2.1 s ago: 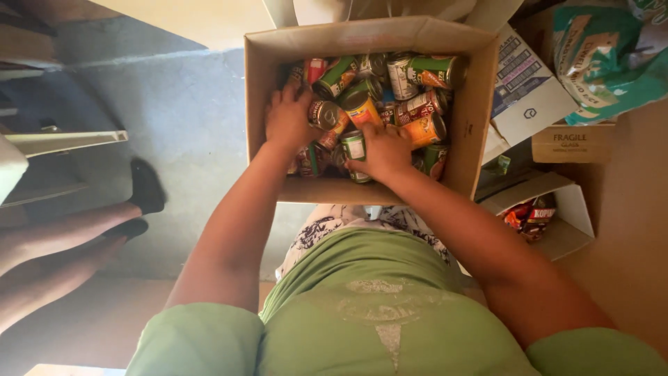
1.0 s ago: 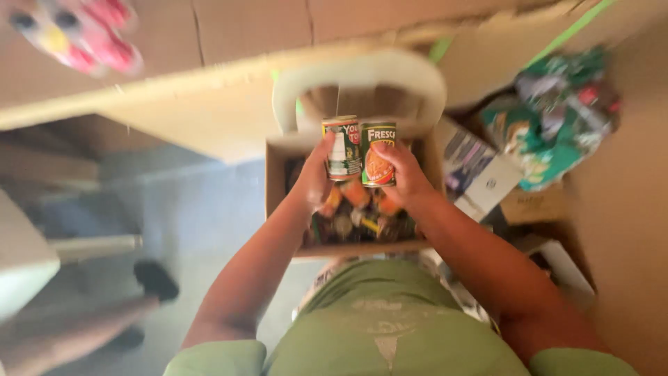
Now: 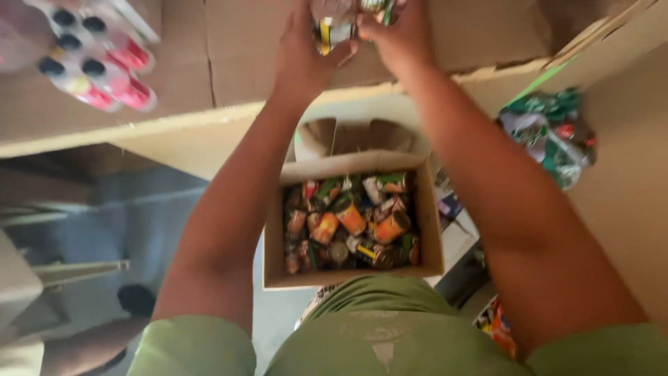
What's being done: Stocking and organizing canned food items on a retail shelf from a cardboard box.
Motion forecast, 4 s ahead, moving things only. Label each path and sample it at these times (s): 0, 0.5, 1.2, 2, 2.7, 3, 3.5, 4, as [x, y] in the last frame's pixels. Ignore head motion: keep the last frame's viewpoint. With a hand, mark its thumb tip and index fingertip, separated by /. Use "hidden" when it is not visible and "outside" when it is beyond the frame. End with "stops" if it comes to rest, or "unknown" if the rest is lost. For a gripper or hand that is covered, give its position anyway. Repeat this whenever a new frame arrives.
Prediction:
green Young's Town sardine can: [334, 26] hidden hidden [314, 18] [321, 4] [354, 1] [357, 17] outside
green Fresca tuna can: [380, 8] hidden hidden outside outside outside outside outside
green Young's Town sardine can: [369, 253] [369, 253] [377, 187] outside outside outside outside outside
left hand: [353, 46]/outside [375, 182]/[378, 162] [384, 213]/[376, 181] [325, 45]/outside [324, 38]/outside [353, 35]/outside [361, 39]/outside outside
right hand: [361, 17]/outside [386, 191]/[378, 172] [400, 199]/[391, 175] [363, 44]/outside [362, 28]/outside outside outside [352, 18]/outside

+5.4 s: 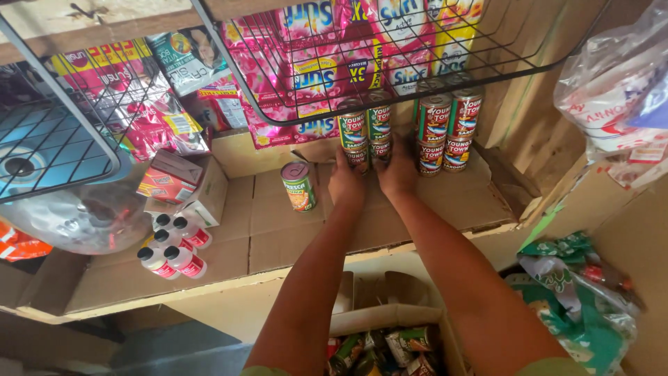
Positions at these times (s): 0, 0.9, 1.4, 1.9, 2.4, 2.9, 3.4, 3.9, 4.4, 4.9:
green Fresca tuna can: [348, 353] [348, 353] [348, 353] [348, 353] [333, 319] [349, 357] [351, 258] [344, 213] [343, 230] [357, 217]
green Fresca tuna can: [416, 338] [416, 338] [416, 338] [416, 338] [400, 313] [400, 329] [390, 233] [389, 202] [393, 207] [415, 183]
orange-labelled can: outside outside outside [394, 372] outside stops
yellow-orange can: outside outside outside [362, 359] outside stops
left hand: [362, 165]/[338, 144] [379, 220]/[380, 202] [382, 344]/[384, 339] [360, 353]/[352, 345] [342, 339]/[319, 313] outside/[350, 361] [360, 278]/[353, 232] [363, 228]/[337, 195] [351, 226]/[339, 184] [366, 233]/[348, 200]
right hand: [375, 158]/[393, 128] [389, 216]/[386, 194] [413, 356]/[402, 339] outside/[400, 362] [410, 316]/[406, 299] [413, 353]/[418, 340] [382, 261]/[381, 232] [374, 220]/[395, 196] [378, 226]/[395, 201] [393, 202]/[404, 187]

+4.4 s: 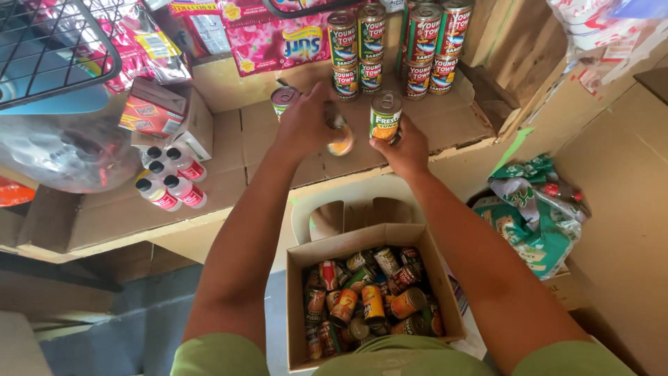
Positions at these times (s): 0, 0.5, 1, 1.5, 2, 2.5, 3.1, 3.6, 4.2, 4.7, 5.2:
green Fresca tuna can: [339, 138] [353, 128] [353, 138] [373, 161] outside outside outside outside outside hidden hidden
green Fresca tuna can: [385, 118] [407, 91] [354, 87] [373, 112] outside hidden outside outside outside hidden hidden
left hand: [345, 140]/[331, 97] [359, 147]/[340, 116] [365, 147]/[346, 116] [370, 165]/[357, 135] [577, 1]/outside outside outside outside outside outside [374, 196]/[374, 192]
right hand: [371, 140]/[386, 115] [385, 114]/[396, 99] [342, 117]/[364, 76] [368, 147]/[375, 110] outside unknown

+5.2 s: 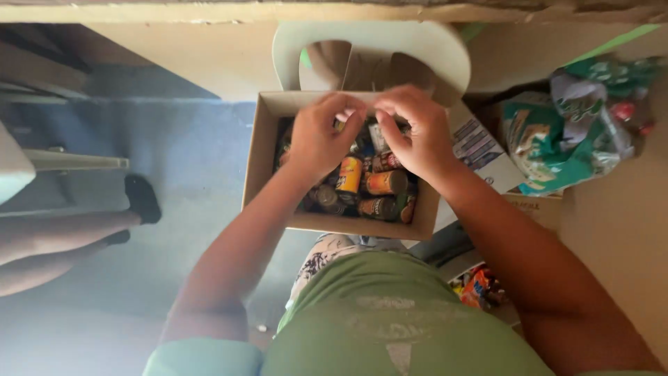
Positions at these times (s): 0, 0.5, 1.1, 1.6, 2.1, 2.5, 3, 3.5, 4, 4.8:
green Fresca tuna can: hidden [350, 131] [351, 127] outside outside outside outside outside hidden hidden
left hand: [359, 112]/[361, 108] [348, 159]/[362, 126] [353, 147]/[345, 123] outside outside outside outside [443, 37]/outside unknown
right hand: [381, 113]/[378, 103] [386, 184]/[383, 167] [355, 158]/[366, 121] [377, 49]/outside outside outside outside outside unknown

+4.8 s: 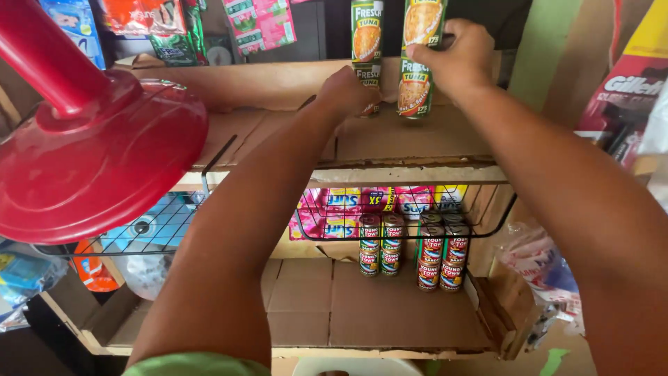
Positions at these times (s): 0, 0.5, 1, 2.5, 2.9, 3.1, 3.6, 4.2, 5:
green Fresca tuna can: [415, 90] [406, 100] [413, 100] hidden hidden hidden hidden hidden hidden
green Fresca tuna can: [366, 30] [373, 36] [367, 47] hidden hidden hidden hidden hidden hidden
green Fresca tuna can: [424, 27] [411, 35] [417, 49] hidden hidden hidden hidden hidden hidden
left hand: [379, 99]/[366, 90] [387, 104]/[352, 81] [376, 99]/[349, 78] [376, 213]/[357, 199] [356, 336]/[353, 323] outside outside outside outside
right hand: [411, 51]/[427, 37] [399, 72]/[417, 61] [405, 87]/[423, 71] unknown

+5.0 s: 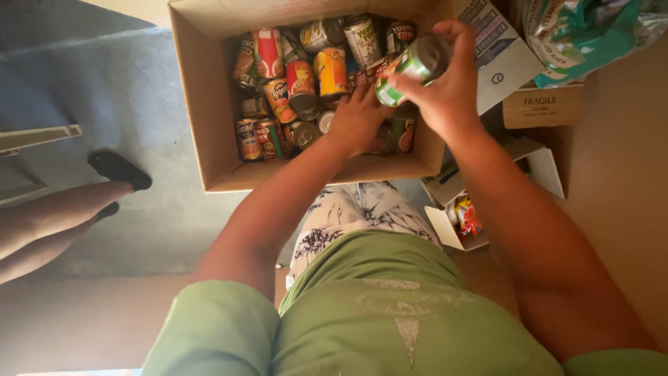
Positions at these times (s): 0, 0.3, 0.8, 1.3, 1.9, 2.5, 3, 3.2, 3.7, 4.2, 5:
green Fresca tuna can: [413, 71] [419, 82] [429, 101] [425, 60] outside outside hidden hidden hidden hidden hidden
green Fresca tuna can: hidden [369, 142] [376, 145] [352, 82] outside outside hidden hidden hidden hidden hidden
green Fresca tuna can: [403, 134] [403, 134] [403, 134] [403, 134] [403, 134] [403, 134] [403, 134] [398, 134] [388, 135] [371, 114] [389, 101]
orange-labelled can: [352, 102] [352, 102] [352, 102] hidden hidden hidden hidden hidden [309, 98] [322, 94] [322, 94]
left hand: [380, 135]/[393, 111] [352, 95]/[353, 73] [370, 159]/[387, 126] [359, 61]/[350, 32] outside outside [348, 99]/[355, 82] [335, 140]/[345, 122] [307, 110]/[301, 80] [310, 127]/[308, 129] [350, 134]/[350, 122]
right hand: [391, 82]/[434, 31] [394, 95]/[432, 47] [410, 100]/[443, 58] [425, 29]/[399, 28] outside outside [376, 111]/[376, 104] [382, 138]/[379, 127] [387, 126]/[380, 100] [372, 127]/[374, 88] [396, 94]/[417, 70]

